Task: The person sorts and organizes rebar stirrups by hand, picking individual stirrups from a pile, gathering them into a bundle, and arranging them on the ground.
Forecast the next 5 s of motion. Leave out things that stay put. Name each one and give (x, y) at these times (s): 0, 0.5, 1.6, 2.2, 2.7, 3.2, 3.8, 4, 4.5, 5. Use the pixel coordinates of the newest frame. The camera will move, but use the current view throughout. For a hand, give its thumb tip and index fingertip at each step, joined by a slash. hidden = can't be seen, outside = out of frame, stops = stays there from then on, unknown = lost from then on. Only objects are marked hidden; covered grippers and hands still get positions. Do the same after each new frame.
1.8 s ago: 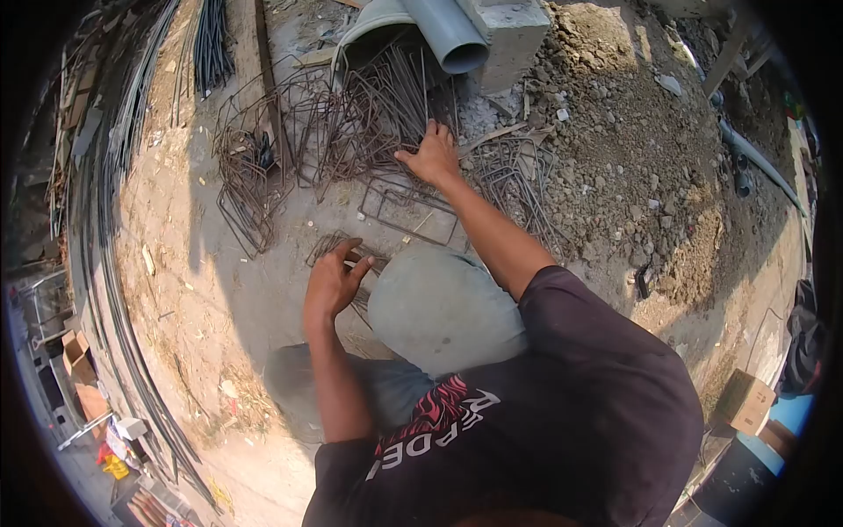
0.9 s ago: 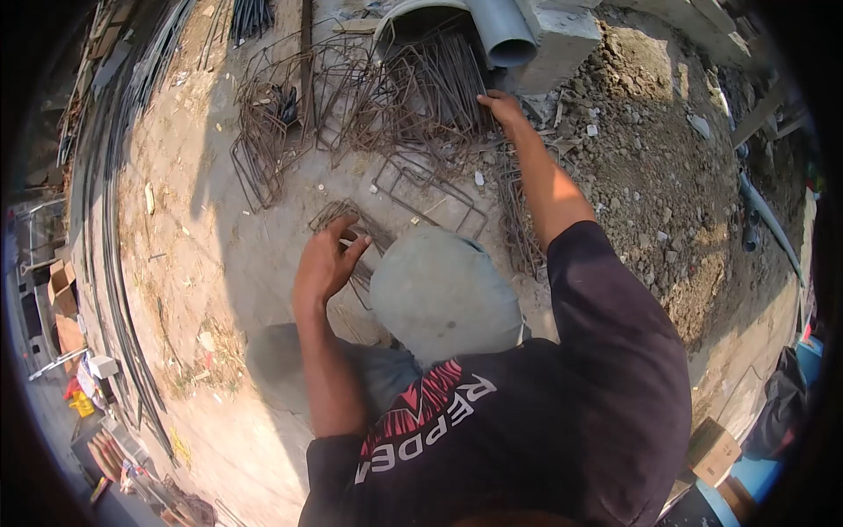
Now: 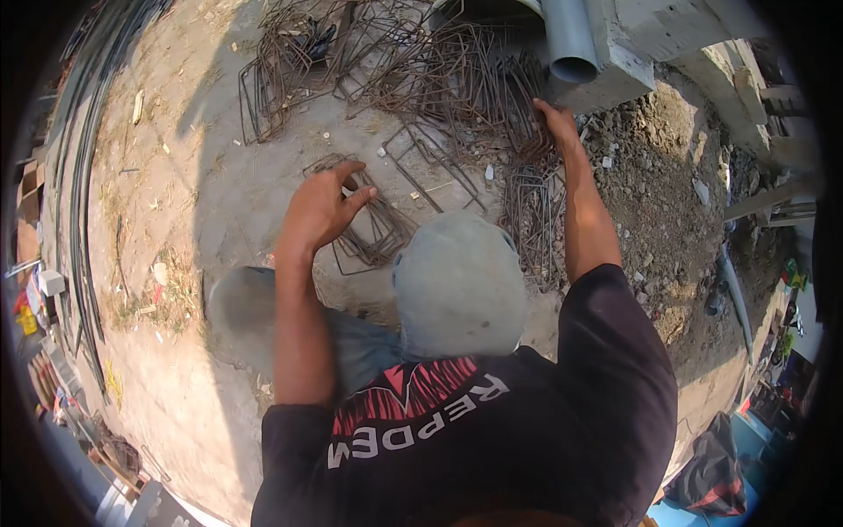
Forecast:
large bundle of rusty rebar stirrups: (516, 105) (519, 128) (531, 141) (434, 140) (433, 152) (429, 157) (443, 149) (431, 154) (485, 135) (512, 119)
left hand: (373, 191)/(359, 168) (374, 191)/(360, 165) (438, 143)/(450, 157) (374, 162)/(398, 168) (415, 170)/(403, 177) (419, 177)/(408, 183) (419, 174)/(406, 177) (401, 174)/(408, 178) (433, 170)/(433, 165) (393, 126)/(392, 121)
right hand: (535, 99)/(539, 101) (519, 132)/(531, 134) (554, 197)/(560, 180) (452, 152)/(456, 149) (456, 161)/(458, 156) (455, 160)/(467, 140) (466, 156)/(471, 151) (454, 163)/(455, 158) (502, 155)/(511, 157) (533, 153)/(541, 151)

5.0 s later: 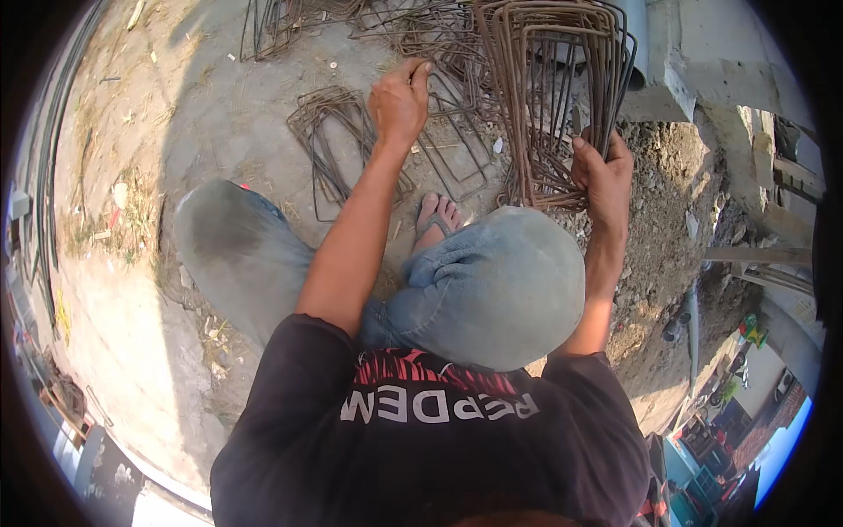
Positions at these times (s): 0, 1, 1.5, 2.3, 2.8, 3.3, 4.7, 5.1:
large bundle of rusty rebar stirrups: (553, 99) (643, 160) (469, 108) (428, 110) stops
rectangular rebar stirrup: hidden hidden hidden hidden (390, 110) (371, 99) (354, 30) (320, 21)
rectangular rebar stirrup: hidden hidden hidden hidden hidden (512, 128) (586, 122) (469, 18)
left hand: (424, 67)/(423, 63) (440, 69)/(449, 73) (355, 66)/(356, 71) (387, 99)/(381, 107) (378, 98)/(378, 106) (369, 73)/(365, 83) (360, 6)/(376, 10) outside
right hand: (576, 140)/(584, 141) (634, 201)/(638, 201) (495, 121)/(500, 118) (456, 116)/(476, 99) (456, 124)/(462, 115) (533, 108)/(520, 104) (629, 148)/(631, 134) (469, 41)/(471, 26)

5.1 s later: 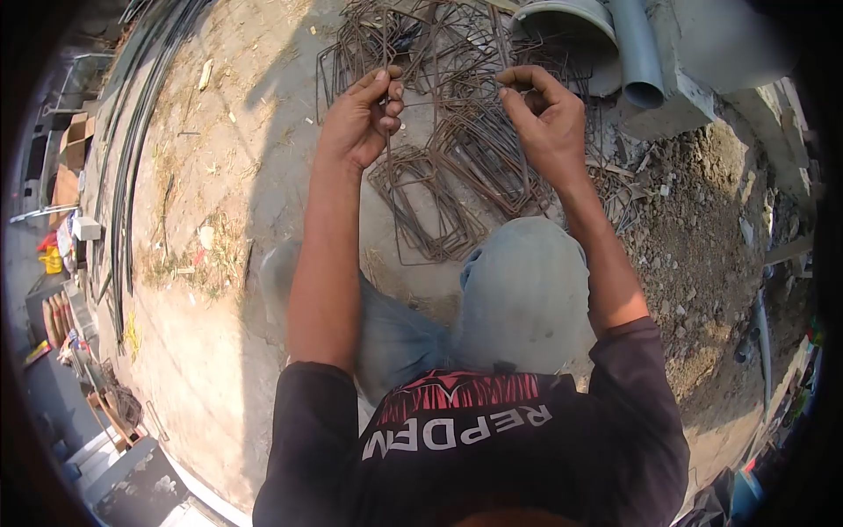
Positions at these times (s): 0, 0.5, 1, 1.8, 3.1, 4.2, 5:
rectangular rebar stirrup: (391, 92) (429, 103) (433, 118) (465, 114) (463, 118) (455, 110) (449, 114)
rectangular rebar stirrup: (501, 79) (439, 107) (471, 109) (460, 117) hidden hidden hidden
thin rectangular rebar stirrup: hidden hidden hidden hidden (615, 247) (588, 165) (597, 168)
left hand: (382, 72)/(397, 70) (430, 90)/(439, 94) (434, 98)/(438, 101) (421, 82)/(432, 87) (437, 94)/(446, 109) (440, 88)/(445, 109) (432, 88)/(438, 103)
right hand: (504, 97)/(504, 84) (447, 121)/(451, 105) (491, 104)/(493, 91) (484, 122)/(478, 122) (636, 239)/(638, 244) (594, 178)/(591, 186) (603, 167)/(614, 158)

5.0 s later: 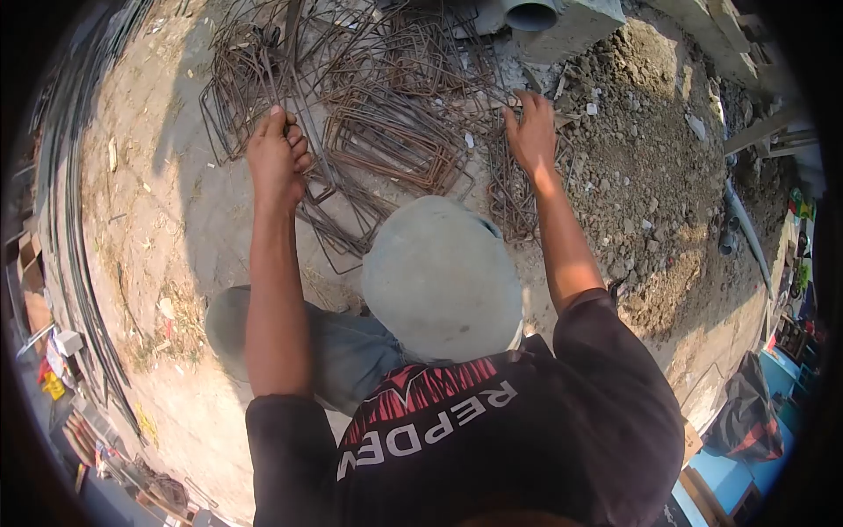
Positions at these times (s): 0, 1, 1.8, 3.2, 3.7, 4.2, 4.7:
rectangular rebar stirrup: (298, 129) (274, 121) (283, 115) (322, 177) stops
thin rectangular rebar stirrup: (501, 112) (511, 15) (491, 4) (469, 26) (424, 35) (409, 42) (400, 26)
left hand: (280, 106)/(291, 118) (256, 105)/(271, 121) (246, 98)/(263, 112) (430, 161)/(410, 109) (473, 161)/(426, 42) (420, 121)/(331, 69) (417, 131)/(349, 70)
right hand: (506, 109)/(518, 94) (598, 50)/(593, 50) (550, 22)/(541, 25) (535, 24)/(515, 31) outside (477, 45)/(461, 62) (480, 32)/(467, 46)

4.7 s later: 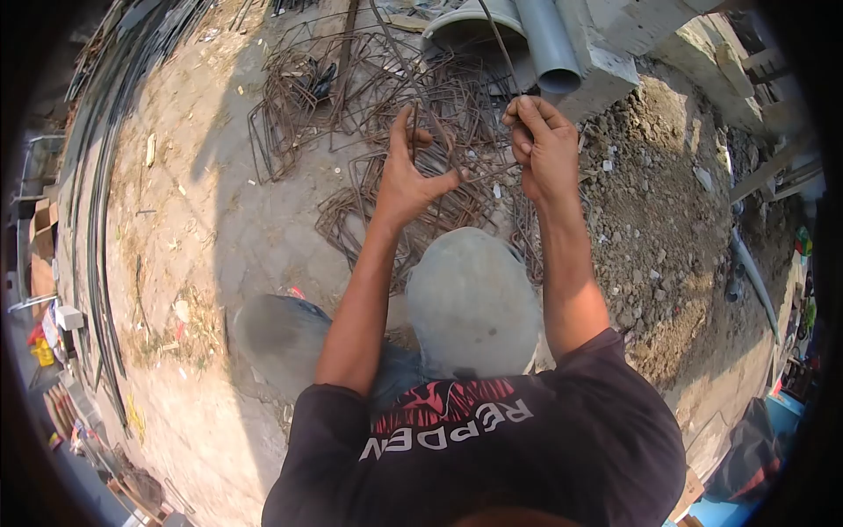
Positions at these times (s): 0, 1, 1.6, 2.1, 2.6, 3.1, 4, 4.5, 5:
rectangular rebar stirrup: (373, 204) (373, 204) (373, 207) (381, 211) (372, 177) (385, 176) (394, 186) (365, 173) (402, 176)
thin rectangular rebar stirrup: (461, 86) (451, 163) (496, 162) (507, 131) (463, 193) (421, 205) (425, 196) (427, 171) (413, 179)
left hand: (464, 175)/(409, 115) (393, 129)/(403, 139) (404, 172)/(391, 176) (363, 208)/(351, 207) (348, 151)/(366, 157) (373, 153)/(389, 155) (384, 160)/(393, 166) (350, 156)/(368, 160) (399, 160)/(412, 163)
right hand: (523, 97)/(512, 108) (484, 178)/(483, 186) (521, 181)/(513, 192) (535, 150)/(535, 155) (478, 173)/(470, 183) (427, 202)/(424, 205) (430, 196)/(426, 197) (452, 184)/(441, 187) (416, 188)/(416, 183)

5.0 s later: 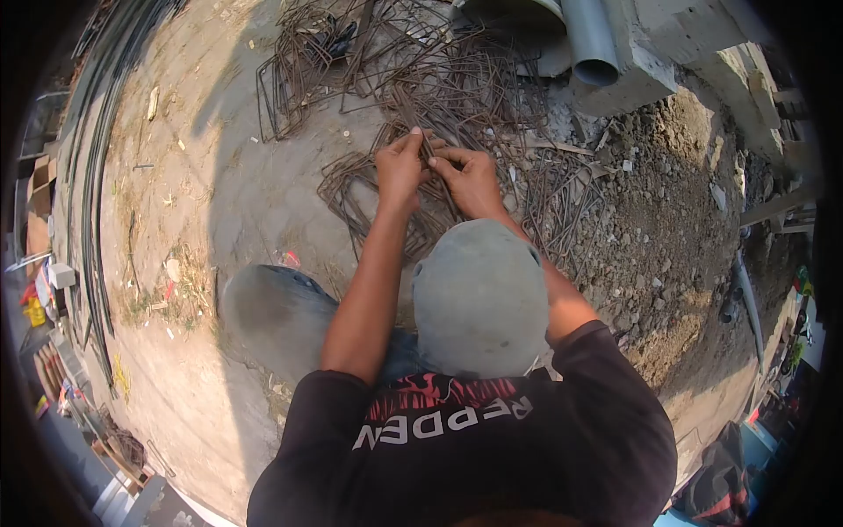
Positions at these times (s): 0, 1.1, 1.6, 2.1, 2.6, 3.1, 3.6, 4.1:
rectangular rebar stirrup: (419, 148) (419, 142) (366, 170) (365, 159) (384, 166) (381, 161) (394, 154) (394, 155)
rectangular rebar stirrup: hidden hidden (453, 158) (511, 163) (394, 172) hidden hidden hidden
left hand: (417, 129)/(431, 134) (413, 130)/(421, 133) (355, 128)/(360, 121) (356, 130)/(362, 123) (373, 132)/(382, 128) (363, 132)/(368, 130) (374, 127)/(387, 126) (385, 128)/(397, 123)
right hand: (432, 162)/(432, 156) (447, 147)/(445, 138) (451, 137)/(463, 138) (529, 140)/(524, 167) (424, 225)/(416, 209) (462, 213)/(464, 186) (571, 229)/(580, 234) (588, 222)/(593, 235)

